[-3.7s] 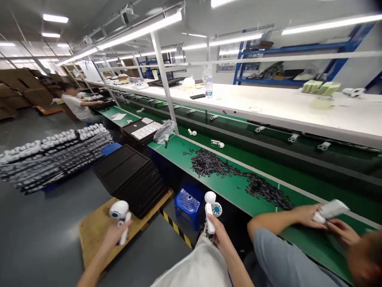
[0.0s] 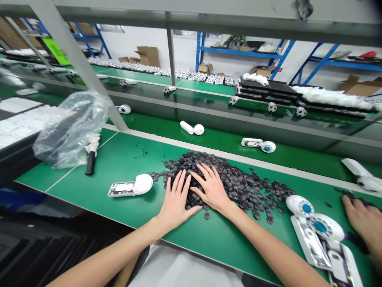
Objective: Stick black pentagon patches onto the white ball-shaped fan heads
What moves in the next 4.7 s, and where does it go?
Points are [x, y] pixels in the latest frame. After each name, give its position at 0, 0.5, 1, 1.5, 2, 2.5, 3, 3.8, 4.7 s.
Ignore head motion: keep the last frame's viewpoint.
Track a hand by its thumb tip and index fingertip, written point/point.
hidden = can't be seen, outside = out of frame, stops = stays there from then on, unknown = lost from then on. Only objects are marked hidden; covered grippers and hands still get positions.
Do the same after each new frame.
pile of black pentagon patches: [218, 182] [218, 179] [213, 177] [202, 174] [191, 176] [192, 173] [195, 173] stops
left hand: [199, 205]/[191, 176] [182, 180]/[181, 166] [167, 170]/[167, 158] [177, 168]/[174, 155] [175, 197]/[174, 200] [169, 178]/[170, 178] [198, 206]/[204, 182] [215, 227]/[226, 210] [247, 197]/[253, 180]
right hand: [191, 188]/[190, 173] [180, 173]/[177, 166] [169, 164]/[165, 161] [180, 143]/[179, 142] [162, 152]/[160, 149] [162, 145]/[160, 145] [198, 155]/[192, 153] [228, 222]/[218, 213] [256, 211]/[246, 200]

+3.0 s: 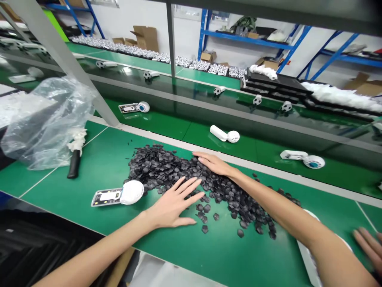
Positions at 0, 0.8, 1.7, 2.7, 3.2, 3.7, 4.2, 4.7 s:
white ball-head handheld fan: [118, 195] [118, 195] [118, 195] hidden hidden [127, 174] [181, 193] [187, 171]
pair of white ball-head fans: [316, 251] [316, 251] [316, 251] [320, 241] [330, 210] [322, 203] [329, 208] [329, 208]
pile of black pentagon patches: [194, 180] [193, 177] [195, 177] [210, 178] stops
left hand: [196, 220]/[204, 193] [214, 245]/[228, 226] [250, 208]/[257, 189] unknown
right hand: [198, 160]/[191, 155] [232, 246]/[220, 235] [260, 227]/[250, 213] [315, 241]/[326, 246] [325, 213]/[333, 220] [309, 197]/[326, 200] [242, 211]/[240, 207] [237, 208]/[238, 211]

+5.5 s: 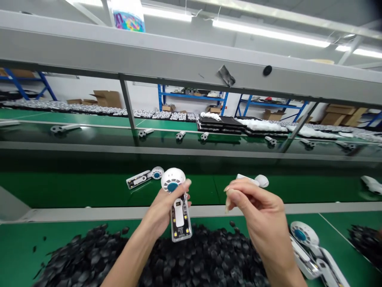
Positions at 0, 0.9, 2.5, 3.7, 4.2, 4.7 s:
white ball-head handheld fan: [177, 203] [187, 219] [186, 210] hidden hidden [250, 204]
black smartphone: hidden hidden hidden [86, 34] [78, 19] [50, 15]
black pentagon patch: hidden [214, 207] hidden hidden hidden [283, 203]
left hand: [192, 180]/[186, 183] [185, 183]/[187, 189] [196, 204]/[193, 185] [83, 37]/[72, 28] [75, 22]/[63, 1] [81, 22]/[66, 15]
right hand: [225, 190]/[224, 198] [213, 208]/[214, 214] [176, 262]/[182, 188] unknown

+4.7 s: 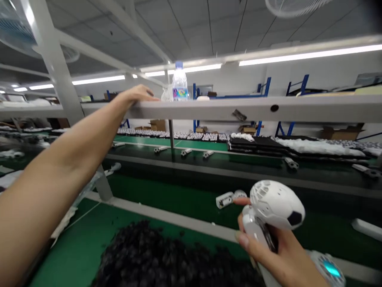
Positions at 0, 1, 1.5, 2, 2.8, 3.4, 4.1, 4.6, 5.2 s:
white ball-head handheld fan: [269, 219] outside outside outside outside outside outside outside outside
black pentagon patch: [295, 218] outside outside hidden hidden hidden hidden hidden hidden
left hand: [160, 94]/[154, 92] [174, 281]/[167, 272] outside outside outside outside outside unknown
right hand: [236, 228]/[237, 204] outside outside outside outside outside outside outside outside

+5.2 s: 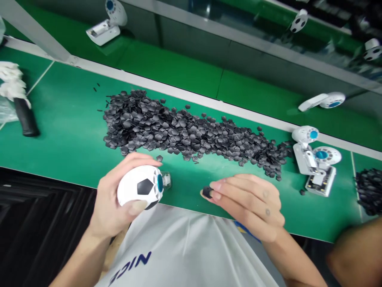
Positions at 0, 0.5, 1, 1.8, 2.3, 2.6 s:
white ball-head handheld fan: [144, 186] [140, 199] [172, 164] [170, 168] [133, 161] [129, 164]
black pentagon patch: [144, 187] [107, 260] hidden hidden hidden hidden
black pentagon patch: [207, 192] [205, 198] [186, 199] [155, 197] [134, 195] [122, 193]
left hand: [132, 162]/[164, 151] [117, 281]/[145, 188] [164, 182]/[182, 181] [191, 203]/[184, 200] [152, 187]/[143, 179] [115, 186]/[119, 154]
right hand: [216, 193]/[209, 199] [205, 197]/[208, 203] [188, 200]/[190, 206] [183, 222]/[184, 170] [198, 161]/[196, 156] [196, 162]/[197, 163]

